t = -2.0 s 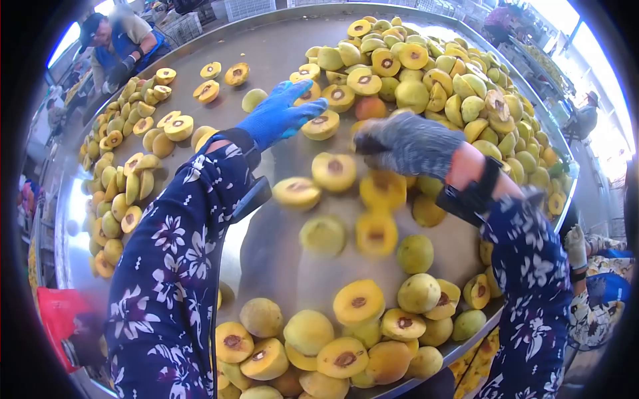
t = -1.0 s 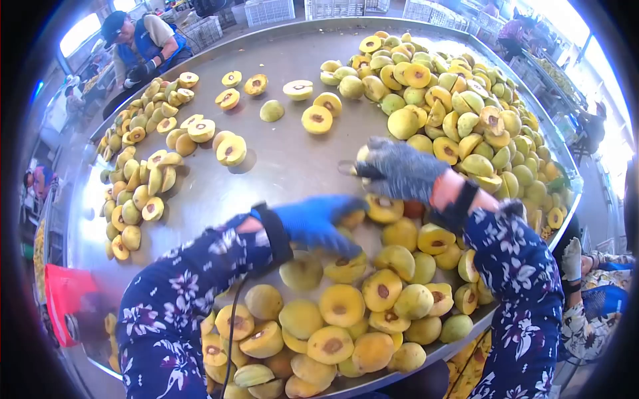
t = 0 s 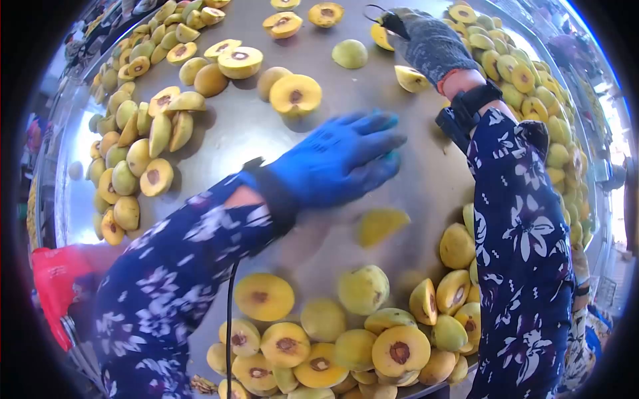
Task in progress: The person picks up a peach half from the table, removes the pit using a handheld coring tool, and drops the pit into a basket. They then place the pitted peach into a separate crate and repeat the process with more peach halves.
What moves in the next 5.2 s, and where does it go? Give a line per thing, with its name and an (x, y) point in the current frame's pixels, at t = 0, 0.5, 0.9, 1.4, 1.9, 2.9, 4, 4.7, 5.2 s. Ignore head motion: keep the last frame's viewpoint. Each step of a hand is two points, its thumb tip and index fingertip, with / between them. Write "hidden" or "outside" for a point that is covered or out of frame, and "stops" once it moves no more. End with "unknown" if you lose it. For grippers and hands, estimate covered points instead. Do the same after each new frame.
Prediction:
black-handled coring tool: (389, 21) (382, 54) (480, 180) (408, 31) (460, 11) (506, 74) hidden (474, 21) (539, 110)
heap of peach halves: (509, 80) (509, 80) (509, 80) (509, 80) (530, 78) (527, 141) (533, 74) (500, 101) (515, 127)
left hand: (384, 164)/(393, 139) (380, 126)/(379, 84) (371, 84)/(360, 52) stops
right hand: (390, 35)/(393, 20) (393, 59)/(386, 37) (496, 173)/(478, 146) (420, 35)/(419, 36) (473, 17)/(470, 13) (516, 78)/(514, 82) (537, 50)/(538, 47) (483, 29)/(481, 25) (546, 116)/(543, 109)

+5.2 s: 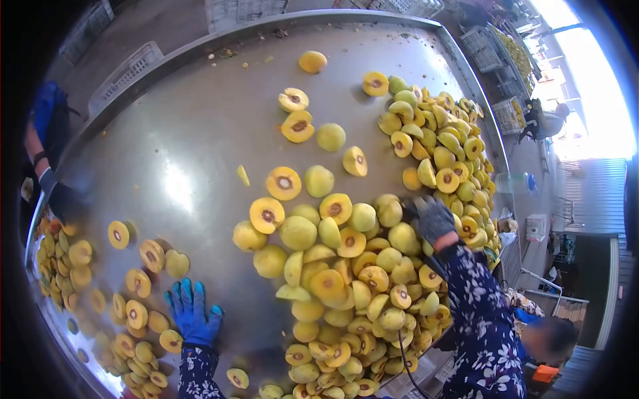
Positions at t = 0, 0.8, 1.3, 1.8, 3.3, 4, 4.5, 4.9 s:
black-handled coring tool: (409, 207) (302, 58) (292, 210) (375, 149) (390, 151) (324, 137) (325, 218) (312, 263)
heap of peach halves: (354, 279) (327, 260) (343, 295) (326, 318) (326, 318) (326, 318) (299, 325) (303, 338)
left hand: (215, 309)/(198, 285) (215, 310)/(198, 286) (217, 310)/(200, 286) (214, 307)/(195, 283) (212, 309)/(197, 284) (212, 306)/(197, 284) (223, 233)/(225, 211) (277, 284)/(265, 253)
right hand: (416, 216)/(415, 205) (294, 70)/(305, 55) (299, 217)/(288, 209) (379, 147)/(376, 139) (387, 165)/(385, 143) (318, 150)/(322, 131) (323, 232)/(323, 209) (309, 277)/(304, 258)

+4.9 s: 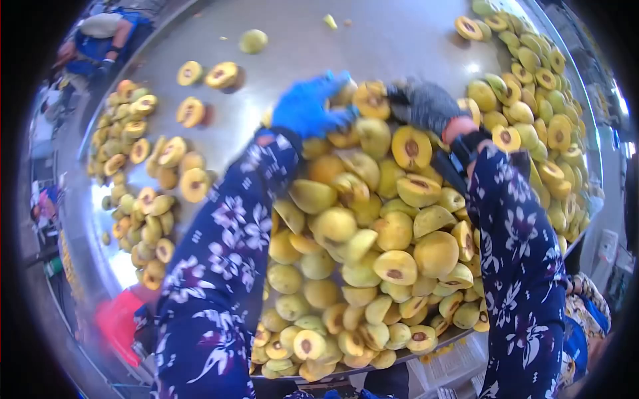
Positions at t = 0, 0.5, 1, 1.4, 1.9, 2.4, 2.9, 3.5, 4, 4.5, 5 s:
black-handled coring tool: (395, 96) (341, 178) (313, 241) (298, 294) (453, 88) (402, 154) hidden hidden hidden outside outside
yellow peach half: hidden hidden hidden hidden hidden hidden hidden hidden (144, 377) outside outside
heap of peach halves: (364, 234) (348, 281) (333, 297) (309, 305) (363, 278) (374, 289) (326, 334) (278, 367) stops
left hand: (350, 114)/(343, 76) (303, 235)/(307, 188) (278, 301)/(286, 274) (204, 208)/(187, 174) (279, 256)/(281, 222) (376, 213)/(381, 168) (295, 291)/(297, 282) (168, 341)/(170, 313) (171, 387)/(160, 362) outside outside
right hand: (391, 111)/(386, 92) (365, 185)/(343, 172) (327, 237)/(321, 228) (317, 286)/(300, 270) (448, 104)/(452, 84) (409, 177)/(403, 154) (374, 261)/(366, 235) (413, 309)/(419, 287) outside outside outside

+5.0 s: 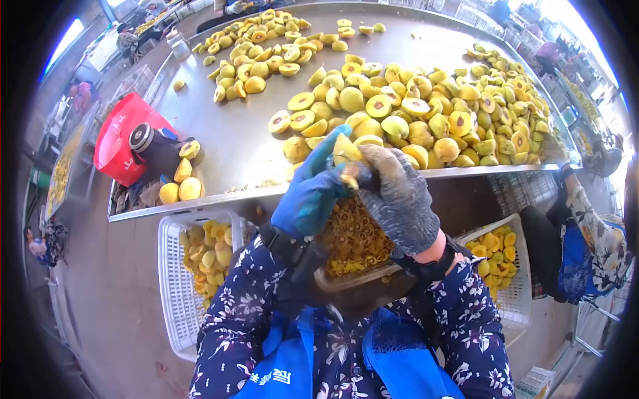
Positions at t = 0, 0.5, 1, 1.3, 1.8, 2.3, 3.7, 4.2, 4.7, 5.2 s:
black-handled coring tool: (359, 177) (367, 170) (353, 178) (350, 185) (351, 196) (353, 190) (353, 185) (347, 196) (352, 203) (358, 210)
yellow peach half: (345, 153) (336, 153) (337, 164) (339, 169) (344, 179) (345, 173) (347, 172) (348, 178) (355, 180) (359, 182)
left hand: (340, 165)/(346, 134) (312, 131)/(340, 125) (319, 134)/(344, 139) (323, 137)/(348, 146) (337, 150)/(356, 163) (334, 143)/(352, 150) (335, 152)/(350, 143) (342, 158)/(347, 150) (345, 161)/(358, 157) (365, 169)/(371, 168)
right hand: (360, 182)/(367, 147) (355, 183)/(366, 163) (355, 194)/(358, 177) (357, 199)/(358, 188) (361, 204)/(359, 199) (351, 202)/(356, 195) (352, 201)/(356, 187) (343, 210)/(351, 198) (344, 223)/(352, 205) (348, 231)/(350, 206)

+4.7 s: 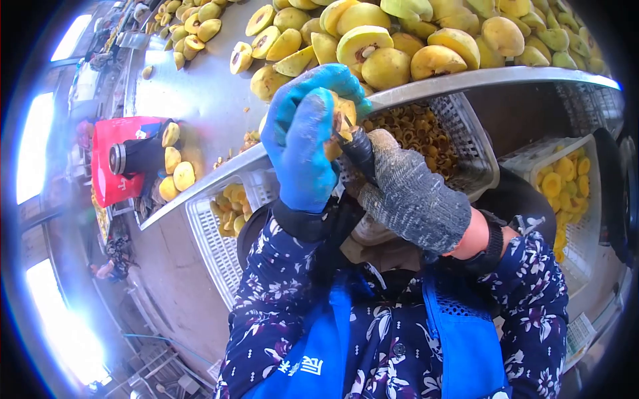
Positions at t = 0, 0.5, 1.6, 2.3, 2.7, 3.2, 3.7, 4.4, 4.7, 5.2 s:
black-handled coring tool: (356, 150) (369, 161) (366, 192) (356, 193) (398, 185) (370, 156) (344, 120) (349, 127) (346, 138) (355, 164)
yellow peach half: (339, 122) (349, 124) (337, 152) (330, 152) (201, 207) hidden hidden hidden hidden hidden
yellow peach half: hidden hidden (271, 120) (271, 120) (271, 120) (271, 114) (284, 108) (300, 111) (305, 121) (329, 139)
left hand: (304, 96)/(337, 75) (350, 97)/(370, 87) (357, 143)/(381, 130) (324, 111)/(371, 102) (192, 191)/(193, 171) (285, 123)/(270, 123) (289, 97)/(281, 77) (272, 86)/(312, 65) (271, 89)/(318, 73) (322, 95)/(354, 97)
right hand: (348, 188)/(359, 151) (356, 202)/(355, 154) (349, 233)/(348, 199) (355, 257)/(353, 233) (412, 181)/(409, 176) (371, 190)/(371, 153) (333, 165)/(330, 113) (352, 154)/(348, 121) (347, 165)/(350, 137) (350, 198)/(356, 158)

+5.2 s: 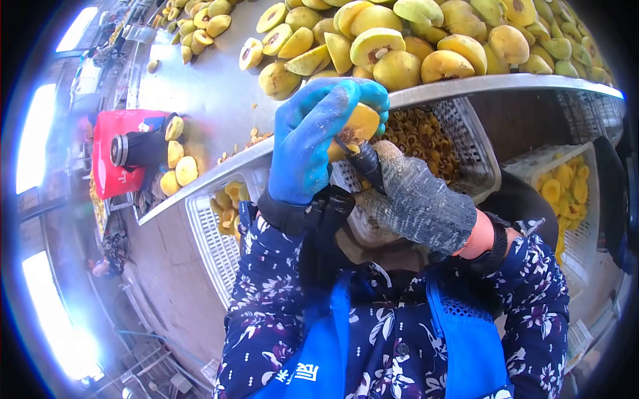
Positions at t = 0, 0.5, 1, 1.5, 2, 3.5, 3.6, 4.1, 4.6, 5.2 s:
black-handled coring tool: (364, 162) (370, 174) (370, 166) (372, 151) (379, 157) (376, 140) (367, 140) (377, 120) (369, 133) (374, 163)
yellow peach half: (353, 130) (357, 135) (357, 129) (354, 128) (355, 152) hidden hidden hidden hidden hidden
yellow peach half: (279, 80) (279, 80) (279, 80) (279, 80) (279, 80) (258, 93) (271, 94) (347, 100) (355, 102) (360, 127)
left hand: (341, 90)/(369, 95) (350, 93)/(388, 104) (337, 77)/(381, 90) (338, 85)/(375, 90) (331, 88)/(373, 100) (268, 80)/(268, 60) (254, 83)/(273, 65) (309, 75)/(343, 51) (311, 71)/(338, 49) (352, 87)/(379, 86)
right hand: (359, 196)/(365, 157) (382, 229)/(366, 220) (376, 194)/(364, 155) (410, 178)/(401, 153) (396, 168)/(395, 157) (372, 179)/(371, 136) (367, 184)/(366, 132) (372, 149)/(381, 125) (358, 164)/(370, 134) (364, 204)/(361, 158)

